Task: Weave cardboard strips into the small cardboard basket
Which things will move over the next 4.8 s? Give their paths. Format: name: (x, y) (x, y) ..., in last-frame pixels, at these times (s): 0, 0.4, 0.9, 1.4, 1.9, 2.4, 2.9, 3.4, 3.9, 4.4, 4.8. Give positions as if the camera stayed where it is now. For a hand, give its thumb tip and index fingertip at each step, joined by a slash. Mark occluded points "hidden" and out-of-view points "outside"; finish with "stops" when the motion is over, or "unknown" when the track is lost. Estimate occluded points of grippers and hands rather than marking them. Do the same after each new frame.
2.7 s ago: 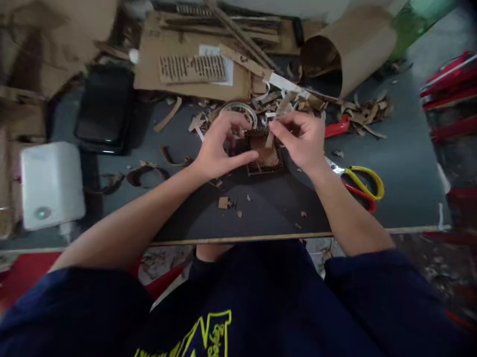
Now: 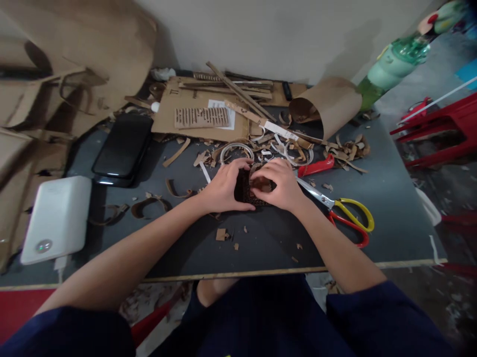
narrow cardboard strip: (256, 180) (255, 176) (256, 175) (259, 177) (266, 164) (260, 168) (248, 164) (249, 160) (254, 167) (261, 175) (267, 179)
scissors with red and yellow handles: (332, 206) (332, 206) (332, 206) (332, 206) (332, 206) (332, 206) (332, 206) (335, 206) (321, 214) (298, 214) (300, 219)
left hand: (254, 210)/(251, 169) (254, 209)/(253, 157) (255, 214)/(252, 152) (257, 211)/(254, 154) (258, 210)/(256, 161) (249, 176)/(253, 168) (243, 167)/(240, 163) (248, 169)/(247, 170) (253, 174)/(253, 172) (261, 184)/(257, 190) (265, 190)/(262, 191)
right hand: (252, 187)/(253, 181) (250, 190)/(250, 178) (255, 175)/(255, 155) (260, 172)/(256, 173) (282, 160)/(279, 157) (264, 168)/(262, 162) (309, 186)/(308, 179) (349, 227)/(343, 215) (317, 236)/(322, 231) (290, 238)/(311, 233) (291, 239)/(311, 236)

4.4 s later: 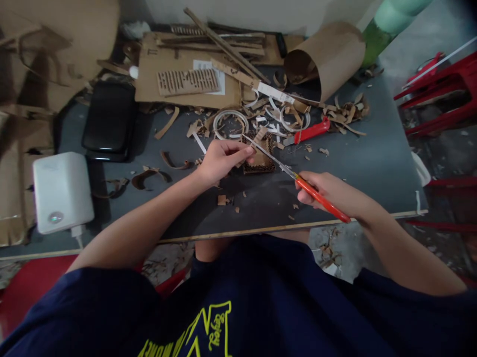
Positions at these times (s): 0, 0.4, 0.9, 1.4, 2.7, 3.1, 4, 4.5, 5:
scissors with red and yellow handles: (294, 176) (296, 178) (296, 158) (287, 144) (287, 145) (286, 146) (321, 123) (319, 161) (321, 165)
left hand: (258, 148)/(254, 157) (261, 153)/(259, 157) (241, 141)/(242, 141) (245, 163)/(245, 161) (253, 175)/(249, 166) (252, 175)/(251, 165) (254, 174)/(251, 168) (255, 161)/(247, 136) (258, 179)/(250, 129)
right hand: (286, 198)/(307, 194) (287, 196)/(306, 196) (292, 179)/(307, 167) (289, 165)/(291, 146) (291, 163)/(293, 149) (289, 168)/(292, 148) (310, 151)/(324, 132) (322, 167)/(327, 154) (257, 160)/(251, 151)

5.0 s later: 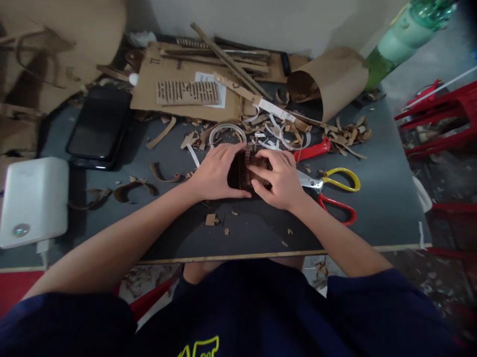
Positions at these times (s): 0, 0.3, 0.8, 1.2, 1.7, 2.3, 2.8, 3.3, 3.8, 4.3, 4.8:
small square cardboard basket: (258, 171) (257, 171) (256, 173) (254, 179) (255, 180) (256, 187) (248, 192) (244, 186) stops
narrow cardboard strip: (248, 162) (247, 166) (246, 167) (246, 171) (248, 173) (247, 180) (240, 185) (237, 178) (237, 177) (233, 180) (233, 180)
scissors with red and yellow handles: (320, 185) (320, 185) (320, 185) (320, 185) (321, 181) (304, 177) (293, 175) (287, 184) (287, 181) (321, 167) (335, 174)
left hand: (252, 198)/(247, 146) (252, 198)/(248, 144) (250, 199)/(249, 145) (247, 168)/(246, 158) (247, 166)/(248, 160) (246, 167)/(250, 163) (243, 165)/(247, 166) (240, 160)/(242, 160) (240, 157)/(243, 157) (227, 140)/(228, 142) (203, 137)/(218, 132)
right hand: (253, 178)/(247, 168) (251, 180)/(248, 164) (257, 173)/(253, 158) (285, 169)/(281, 150) (338, 201)/(332, 182) (300, 199)/(309, 175) (293, 191)/(297, 174) (279, 200)/(295, 185) (282, 195)/(299, 184) (308, 184)/(330, 177) (339, 189)/(346, 177)

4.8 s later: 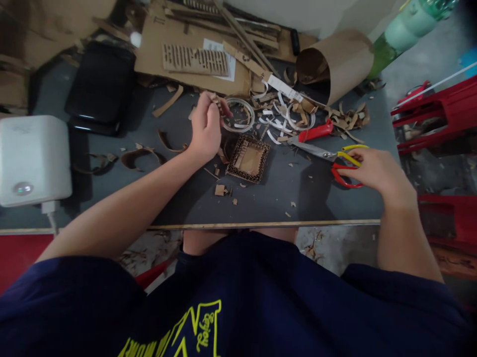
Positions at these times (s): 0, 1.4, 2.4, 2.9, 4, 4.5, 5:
small square cardboard basket: (247, 160) (254, 145) (258, 133) (261, 128) (261, 130) stops
narrow cardboard strip: (240, 156) (245, 148) (248, 135) (250, 127) hidden hidden hidden
left hand: (216, 105)/(228, 105) (252, 171)/(261, 115) (256, 159)/(257, 111) unknown
right hand: (337, 170)/(344, 160) (261, 154)/(256, 154) (263, 148)/(271, 116) (259, 148)/(260, 131) (262, 147)/(260, 134) stops

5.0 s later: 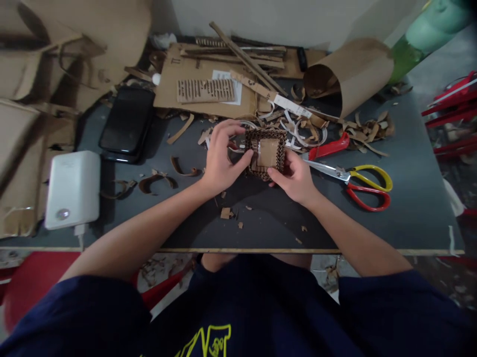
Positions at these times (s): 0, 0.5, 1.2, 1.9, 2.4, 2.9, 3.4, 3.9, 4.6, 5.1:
small square cardboard basket: (265, 154) (259, 159) (262, 161) (261, 170) (260, 166) (261, 166) (260, 162) (261, 160) (247, 155) (244, 147)
scissors with red and yellow handles: (347, 178) (347, 178) (364, 177) (305, 168) (305, 162) (309, 167) (305, 164) (308, 163) (353, 180) (354, 185)
left hand: (249, 152)/(247, 140) (252, 153)/(248, 131) (250, 155)/(252, 152) (258, 167)/(249, 130) (253, 159)/(237, 130) (256, 163)/(246, 128) (255, 159)/(242, 125) (255, 157)/(241, 127) (240, 137)/(240, 142) (237, 134)/(235, 136)
right hand: (262, 172)/(266, 159) (359, 172)/(356, 157) (348, 190)/(364, 182) (299, 180)/(315, 161) (304, 174)/(318, 155) (311, 176)/(322, 162) (308, 175)/(318, 165) (321, 166)/(324, 168) (350, 190)/(361, 194) (357, 199)/(373, 188)

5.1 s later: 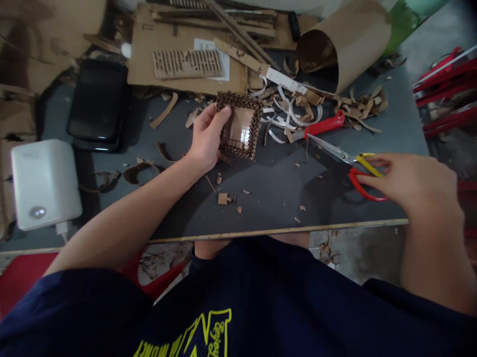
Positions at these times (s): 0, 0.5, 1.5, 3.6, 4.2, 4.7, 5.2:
small square cardboard basket: (238, 125) (247, 136) (263, 157) stops
scissors with red and yellow handles: (351, 161) (349, 165) (349, 165) (349, 165) (349, 165) (346, 165) (341, 173)
ridged corrugated cardboard piece: (188, 63) (188, 63) (188, 63) (212, 109) (247, 132) (228, 127) (224, 127)
right hand: (353, 175)/(369, 163) (259, 170)/(274, 91) (274, 183)/(262, 133) (274, 158)/(271, 132) (269, 172)/(271, 175) (364, 181)/(364, 159) (345, 188)/(347, 177)

